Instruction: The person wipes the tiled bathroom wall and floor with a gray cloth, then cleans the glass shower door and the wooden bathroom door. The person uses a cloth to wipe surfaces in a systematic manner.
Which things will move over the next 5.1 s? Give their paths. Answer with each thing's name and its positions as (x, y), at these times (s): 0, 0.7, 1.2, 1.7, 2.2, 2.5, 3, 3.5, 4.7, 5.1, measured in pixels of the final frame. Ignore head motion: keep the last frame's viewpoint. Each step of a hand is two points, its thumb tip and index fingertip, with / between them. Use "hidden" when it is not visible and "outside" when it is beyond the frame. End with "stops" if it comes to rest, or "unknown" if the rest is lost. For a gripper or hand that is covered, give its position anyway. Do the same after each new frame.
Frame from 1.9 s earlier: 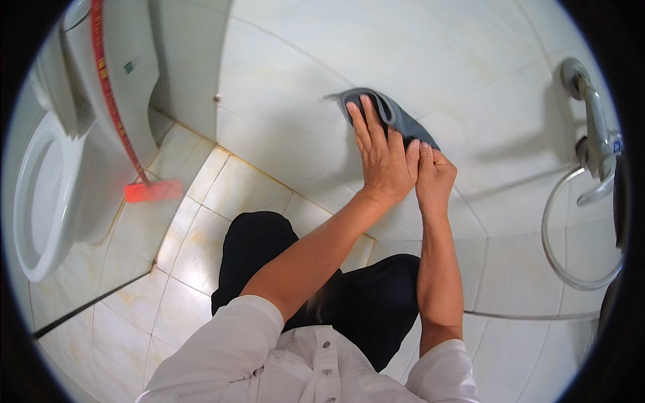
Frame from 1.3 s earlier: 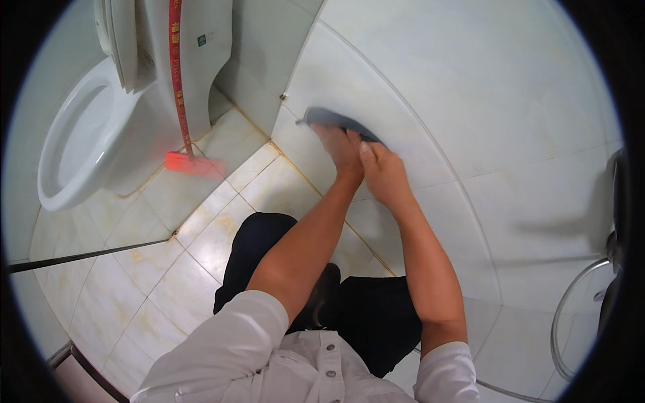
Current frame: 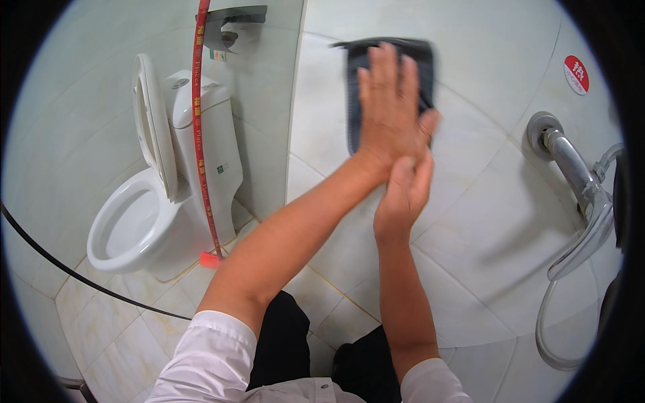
gray-blue cleaning cloth: (391, 86) (350, 123) (341, 222) (339, 245) (329, 250) (299, 241) (265, 262) (264, 228) (239, 103) (187, 126)
left hand: (433, 115)/(411, 59) (362, 128)/(328, 98) (346, 223)/(319, 212) (324, 225)/(325, 232) (325, 245)/(325, 248) (283, 236)/(286, 238) (245, 272)/(249, 270) (238, 240)/(244, 239) (186, 112)/(206, 106) (137, 163)/(157, 154)
right hand: (410, 157)/(418, 136) (364, 186)/(374, 166) (359, 236)/(357, 256) (353, 251)/(346, 256) (338, 249)/(331, 255) (309, 237)/(307, 240) (273, 251)/(270, 252) (275, 210)/(275, 212) (264, 62)/(275, 76) (208, 75)/(222, 91)

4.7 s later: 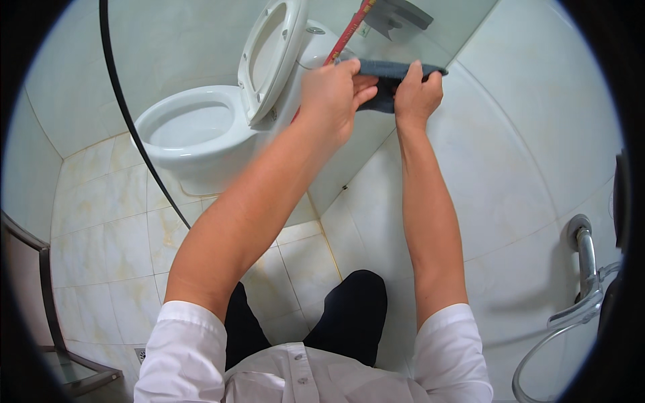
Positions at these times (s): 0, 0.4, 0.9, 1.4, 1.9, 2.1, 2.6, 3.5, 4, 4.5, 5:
gray-blue cleaning cloth: (385, 80) (349, 69) (147, 49) (315, 40) (304, 165) (298, 195) (287, 224) (202, 209) (239, 229) (249, 185) (262, 222)
left hand: (352, 58)/(363, 65) (290, 66)/(308, 72) (100, 75)/(123, 52) (268, 33)/(292, 38) (276, 164)/(282, 173) (271, 197)/(272, 212) (273, 221)/(274, 222) (160, 210)/(171, 214) (208, 227)/(216, 227) (209, 185)/(219, 191) (243, 219)/(245, 220)
right hand: (415, 62)/(413, 77) (384, 44)/(384, 63) outside (359, 13)/(368, 26) (327, 155)/(330, 161) (317, 185)/(319, 187) (303, 217)/(302, 219) (227, 202)/(222, 209) (253, 218)/(250, 218) (280, 174)/(270, 179) (284, 209)/(279, 211)

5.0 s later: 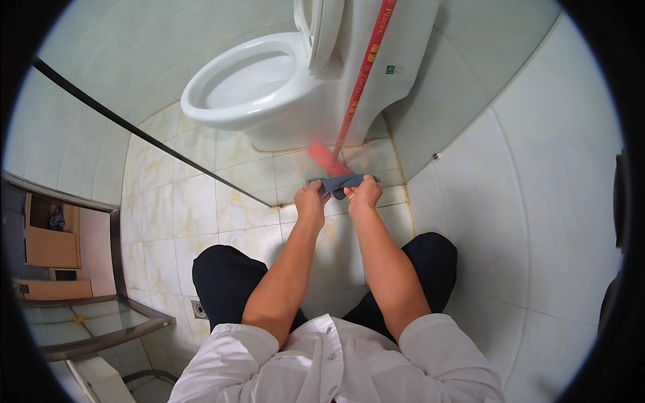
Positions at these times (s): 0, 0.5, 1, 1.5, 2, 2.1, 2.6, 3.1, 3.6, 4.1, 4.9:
gray-blue cleaning cloth: (338, 184) (362, 175) (384, 156) (410, 145) (343, 94) (303, 87) (116, 12) hidden hidden hidden (289, 56)
left hand: (315, 181)/(318, 182) (339, 174)/(345, 174) (362, 154)/(369, 156) (375, 145)/(384, 150) (271, 120)/(293, 121) (230, 122)/(253, 118) (79, 83)/(96, 74) unknown
right hand: (365, 172)/(359, 173) (396, 163)/(391, 162) (416, 143)/(411, 144) (451, 127)/(441, 132) (412, 49)/(401, 67) (371, 27)/(362, 45) unknown

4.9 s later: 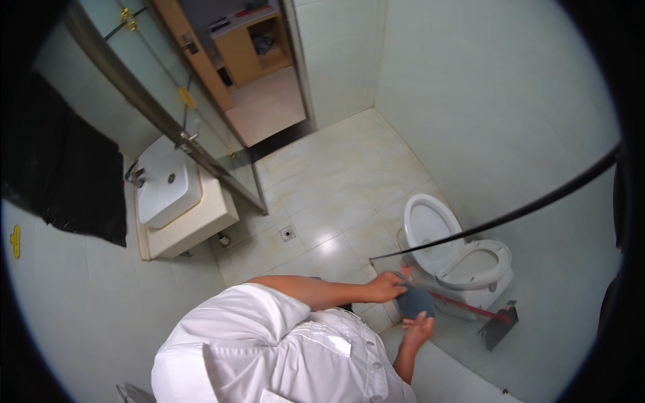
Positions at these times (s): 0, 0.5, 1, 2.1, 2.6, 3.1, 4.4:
gray-blue cleaning cloth: (414, 300) (360, 233) (342, 206) (192, 125) (174, 117) (122, 75) (122, 87)
left hand: (405, 289)/(395, 290) (328, 235)/(336, 245) (313, 199)/(321, 210) (186, 141)/(191, 138) (167, 128)/(172, 125) (108, 81)/(111, 82) (131, 94)/(123, 90)
right hand: (426, 309)/(420, 317) (380, 231)/(377, 240) (361, 198)/(362, 206) (196, 105)/(203, 108) (171, 101)/(176, 107) (118, 55)/(130, 59) (120, 78)/(125, 74)

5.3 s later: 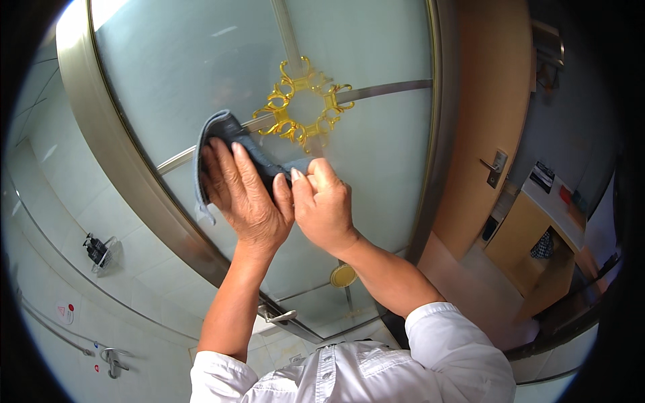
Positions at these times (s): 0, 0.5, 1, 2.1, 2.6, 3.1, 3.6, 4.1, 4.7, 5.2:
gray-blue cleaning cloth: (247, 154) (338, 114) (419, 135) (438, 138) (405, 243) (405, 264) (408, 243) (401, 264) (347, 280) (348, 287)
left hand: (279, 174)/(236, 143) (370, 152)/(355, 111) (432, 169)/(433, 135) (443, 184)/(446, 150) (409, 266)/(406, 234) (407, 259)/(407, 268) (393, 241)/(397, 259) (389, 266)/(392, 281) (325, 280)/(330, 292) (333, 286)/(337, 290)
right hand: (296, 172)/(309, 181) (380, 152)/(384, 169) (438, 168)/(434, 171) (458, 143)/(462, 138) (413, 242)/(426, 227) (408, 264)/(413, 270) (412, 240)/(415, 237) (399, 268)/(406, 257) (363, 269)/(376, 278) (353, 283)/(361, 285)

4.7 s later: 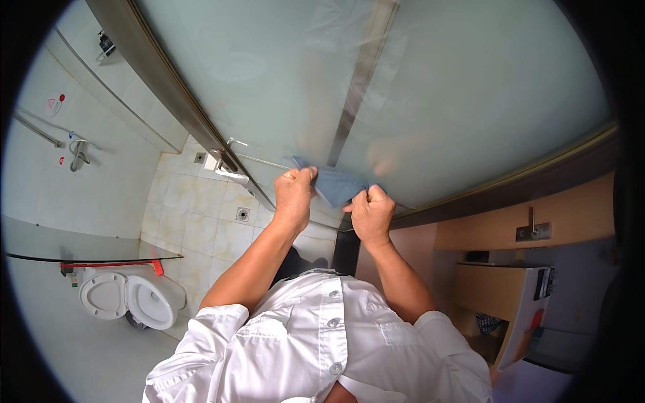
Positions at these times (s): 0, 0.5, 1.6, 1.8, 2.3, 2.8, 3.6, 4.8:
gray-blue cleaning cloth: (336, 185) (331, 191) (266, 170) (259, 161) (250, 137) (310, 150) (481, 103) (424, 200)
left hand: (313, 168)/(308, 185) (318, 179)/(318, 187) (247, 156)/(247, 160) (237, 145)/(237, 151) (228, 116)/(228, 124) (291, 119)/(273, 150) (483, 67)/(453, 88) (424, 195)/(409, 211)
right hand: (359, 188)/(363, 207) (338, 191)/(345, 199) (278, 180)/(285, 192) (274, 171)/(281, 187) (271, 155)/(272, 170) (333, 153)/(320, 167) (496, 105)/(472, 117) (428, 201)/(432, 212)

